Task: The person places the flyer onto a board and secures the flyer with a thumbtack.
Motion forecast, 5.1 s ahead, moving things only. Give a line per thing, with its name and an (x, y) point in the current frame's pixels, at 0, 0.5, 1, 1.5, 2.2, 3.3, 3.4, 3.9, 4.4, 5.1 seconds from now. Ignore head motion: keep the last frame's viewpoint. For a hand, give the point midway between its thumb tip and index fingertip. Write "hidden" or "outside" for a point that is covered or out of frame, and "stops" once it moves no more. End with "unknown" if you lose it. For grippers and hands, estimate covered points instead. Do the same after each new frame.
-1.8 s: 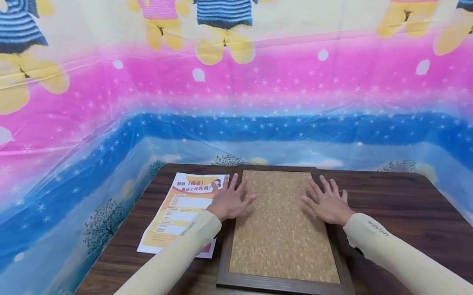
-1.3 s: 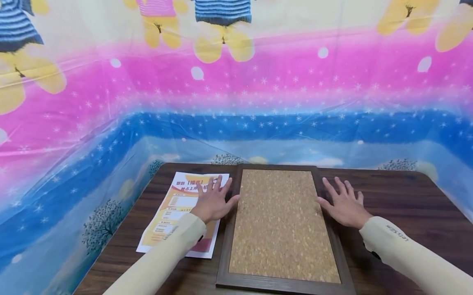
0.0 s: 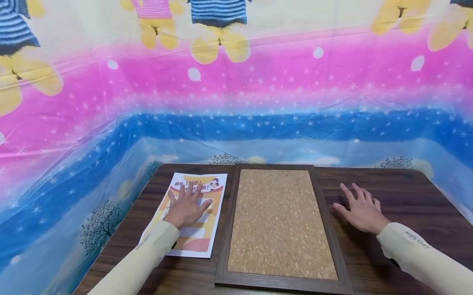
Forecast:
colorful printed flyer: (184, 213) (184, 213) (184, 213) (184, 213) (183, 214) (183, 213) (183, 214) (185, 217) (187, 212) (183, 199)
small metal thumbtack: hidden hidden hidden (346, 211) (345, 211) (345, 211) (345, 211) (345, 209) (347, 208) (349, 200)
left hand: (203, 189) (190, 193) (182, 195) (172, 201) (164, 212) (164, 213) (164, 213) (158, 211) (154, 202) (150, 194)
right hand: (328, 192) (333, 197) (335, 199) (339, 202) (336, 207) (336, 209) (336, 209) (336, 208) (338, 207) (339, 200)

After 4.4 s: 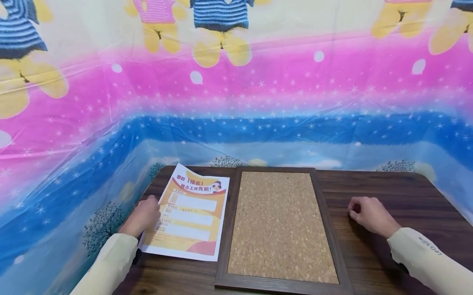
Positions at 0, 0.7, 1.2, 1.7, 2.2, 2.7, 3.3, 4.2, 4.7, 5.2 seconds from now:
colorful printed flyer: (188, 213) (184, 200) (193, 199) (212, 205) (228, 208) (241, 212) (256, 218) (272, 216) (277, 217) (278, 217)
small metal thumbtack: (349, 211) (350, 203) (353, 201) (355, 197) (355, 196) (357, 194) (354, 195) (340, 190) (326, 182) (306, 175)
left hand: (155, 204) (152, 195) (160, 193) (177, 192) (195, 195) (209, 197) (219, 204) (237, 216) (243, 219) (244, 221)
right hand: (339, 210) (340, 203) (343, 201) (345, 197) (346, 196) (348, 194) (345, 195) (331, 190) (317, 182) (297, 176)

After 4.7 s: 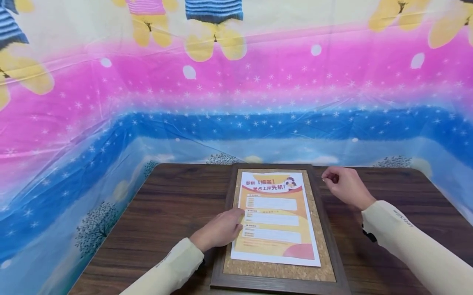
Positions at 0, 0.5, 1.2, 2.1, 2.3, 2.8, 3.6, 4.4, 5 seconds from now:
small metal thumbtack: (323, 179) (302, 172) (283, 171) (271, 174) stops
right hand: (314, 179) (294, 173) (277, 170) (265, 174) stops

